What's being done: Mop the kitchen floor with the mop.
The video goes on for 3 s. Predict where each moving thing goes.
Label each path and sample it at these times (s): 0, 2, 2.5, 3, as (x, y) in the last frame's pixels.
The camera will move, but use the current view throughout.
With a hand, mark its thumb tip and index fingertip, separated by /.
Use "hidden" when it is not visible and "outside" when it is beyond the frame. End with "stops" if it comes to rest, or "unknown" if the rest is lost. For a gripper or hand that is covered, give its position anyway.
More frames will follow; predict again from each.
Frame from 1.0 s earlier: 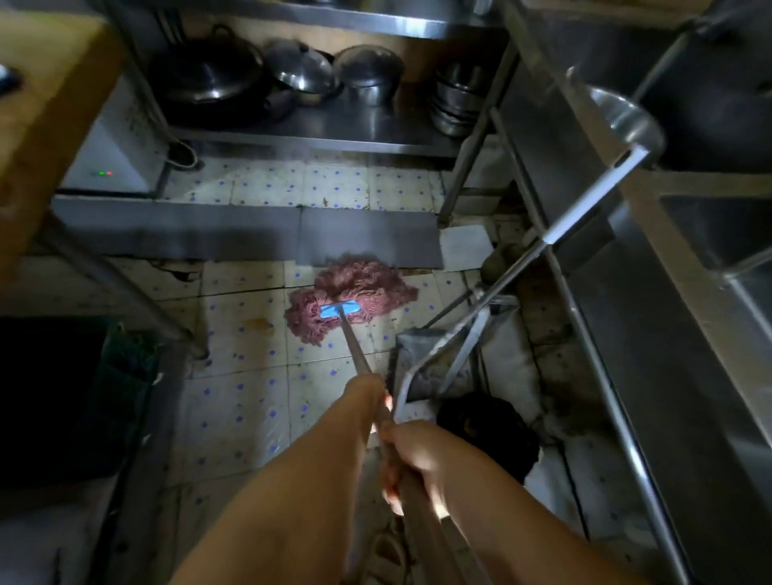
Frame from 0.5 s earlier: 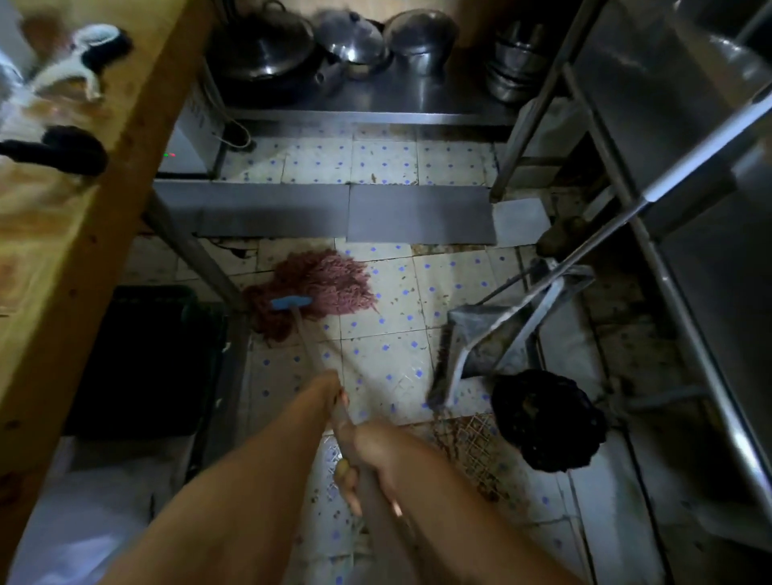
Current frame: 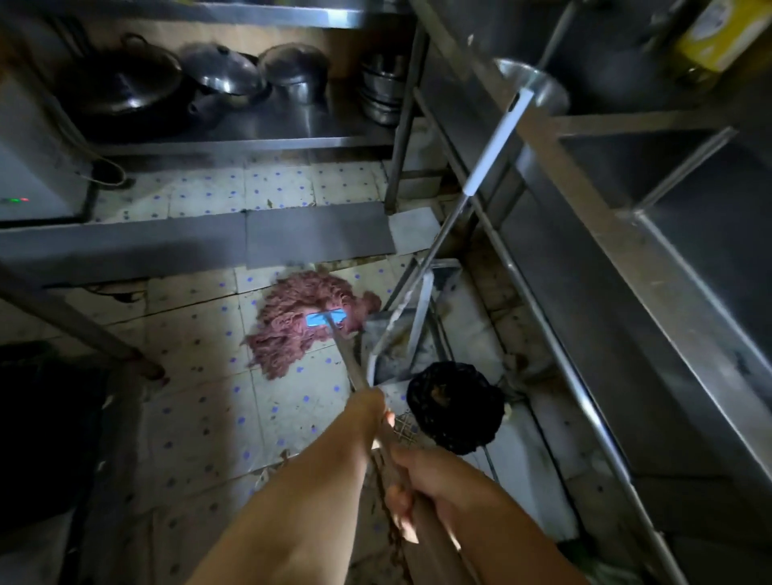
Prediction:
red string mop with blue clip and long handle: (335, 333) (178, 330) (234, 406) (177, 288)
left hand: (378, 395)/(377, 400) (230, 382)/(243, 397) unknown
right hand: (387, 452)/(388, 479) (232, 422)/(227, 446) (330, 577)/outside (232, 349)/(225, 368)

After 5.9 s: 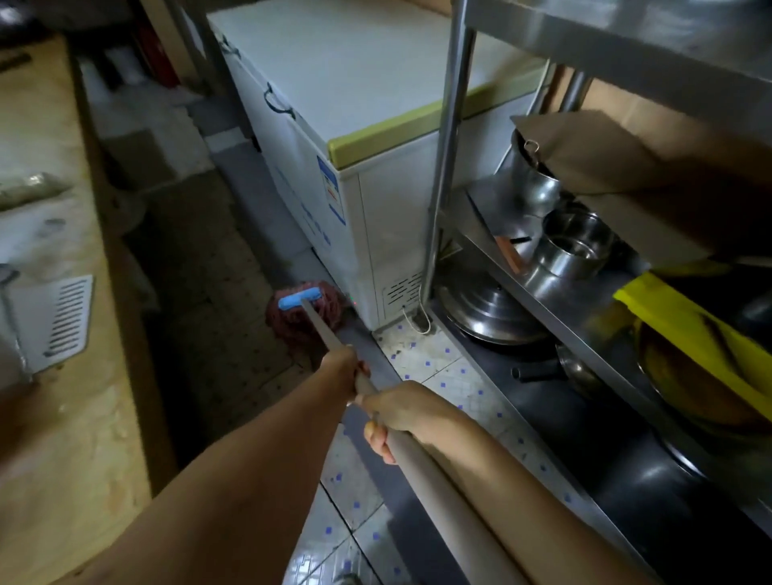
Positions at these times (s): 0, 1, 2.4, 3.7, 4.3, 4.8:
red string mop with blue clip and long handle: (311, 314) (353, 344) (302, 258) (349, 322) (330, 302) (292, 246)
left hand: (354, 351)/(358, 357) (382, 384)/(384, 391) (332, 303)/(335, 302) (381, 378)/(389, 378) (360, 352)/(364, 350) (310, 284)/(313, 282)
right hand: (361, 408)/(369, 416) (388, 409)/(394, 418) (323, 300)/(322, 303) (385, 391)/(390, 396) (351, 356)/(352, 363) (301, 284)/(304, 285)

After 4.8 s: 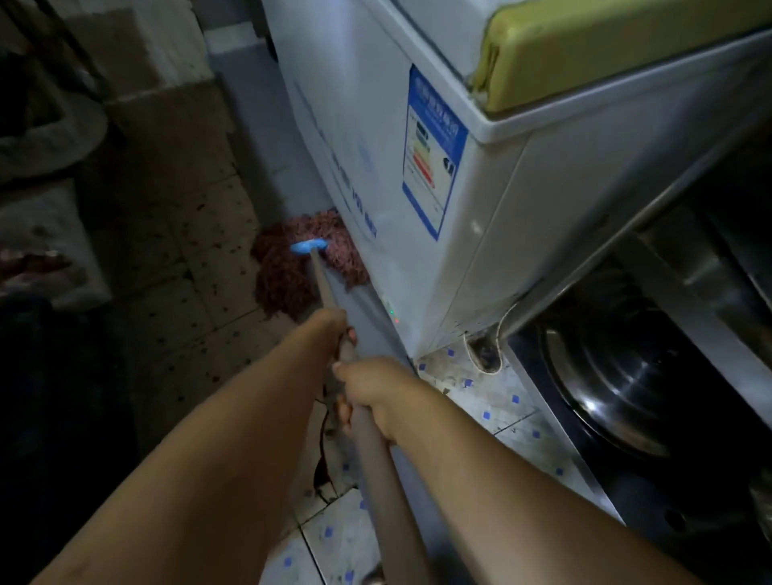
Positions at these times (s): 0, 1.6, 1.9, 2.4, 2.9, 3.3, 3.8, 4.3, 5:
red string mop with blue clip and long handle: (317, 263) outside outside outside outside outside outside outside outside
left hand: (343, 325)/(349, 330) outside outside outside outside outside outside outside outside
right hand: (334, 367)/(341, 382) outside outside outside unknown

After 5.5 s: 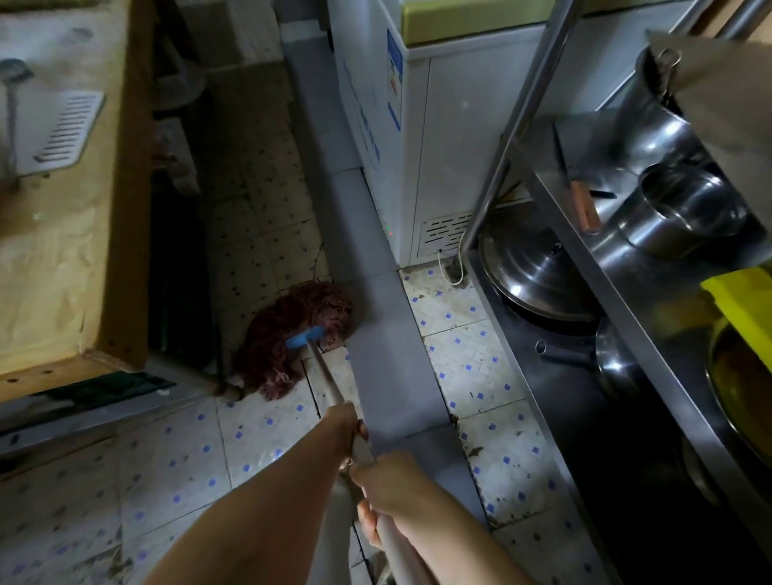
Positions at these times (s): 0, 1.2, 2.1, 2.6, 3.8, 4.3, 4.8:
red string mop with blue clip and long handle: (316, 352) (276, 152) (266, 237) (231, 167) (324, 249) (318, 196) (285, 140)
left hand: (349, 404)/(358, 416) (297, 193)/(303, 199) (311, 288)/(319, 289) (270, 214)/(275, 210) (363, 307)/(374, 306) (356, 257)/(364, 261) (312, 189)/(323, 197)
right hand: (350, 480)/(359, 490) (293, 204)/(291, 211) (313, 298)/(317, 305) (265, 206)/(267, 204) (381, 311)/(387, 327) (355, 246)/(357, 256) (305, 175)/(305, 177)

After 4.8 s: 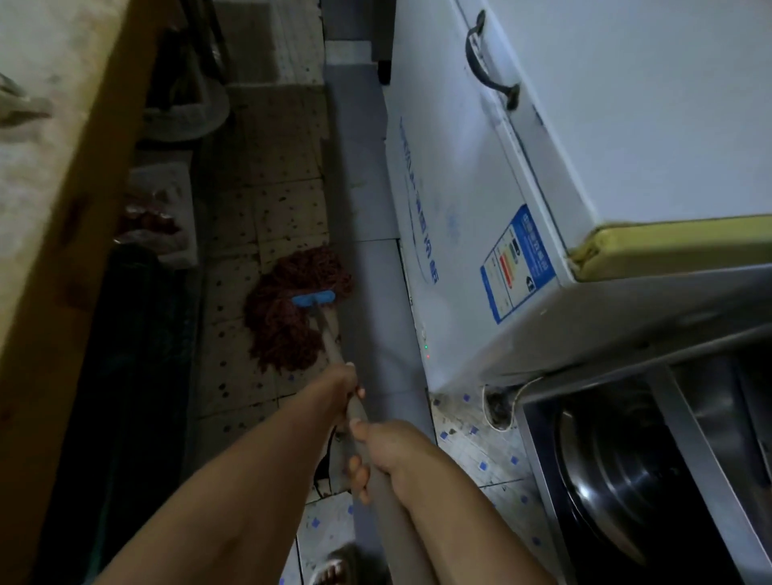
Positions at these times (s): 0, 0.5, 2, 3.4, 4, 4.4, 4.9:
red string mop with blue clip and long handle: (322, 315) (336, 266) (279, 224) (224, 193) (234, 226) (227, 143) (240, 108)
left hand: (348, 363)/(363, 386) (376, 324)/(389, 336) (317, 277)/(324, 296) (266, 256)/(274, 258) (287, 286)/(296, 287) (274, 192)/(284, 207) (272, 160)/(279, 157)
right hand: (349, 424)/(350, 444) (379, 348)/(389, 365) (319, 299)/(317, 317) (262, 261)/(261, 275) (281, 301)/(292, 323) (276, 195)/(278, 199) (270, 158)/(273, 164)

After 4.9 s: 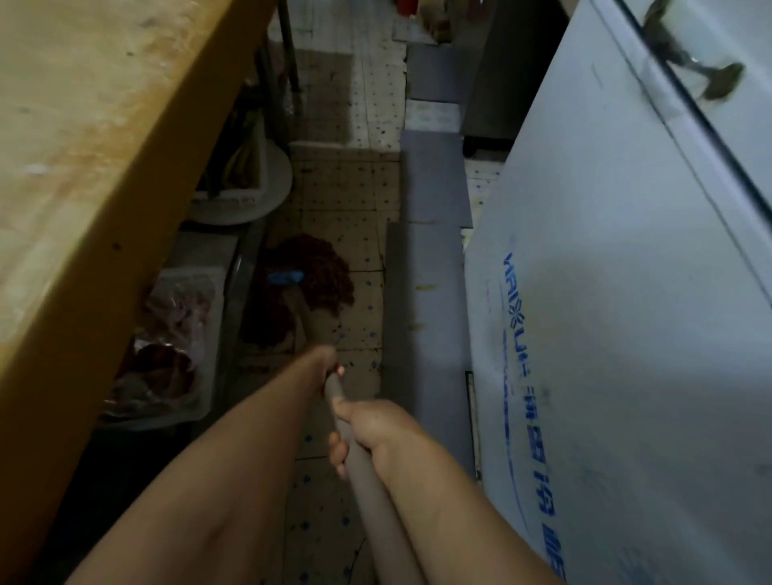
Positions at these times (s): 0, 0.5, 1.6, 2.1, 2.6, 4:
red string mop with blue clip and long handle: (294, 294) (404, 421) (385, 197) (384, 207) (330, 288) (323, 312)
left hand: (330, 352)/(342, 363) (430, 498)/(451, 533) (403, 251)/(408, 258) unknown
right hand: (329, 404)/(332, 428) outside (407, 264)/(405, 283) (398, 306)/(402, 317) (357, 394)/(354, 419) (380, 460)/(380, 496)

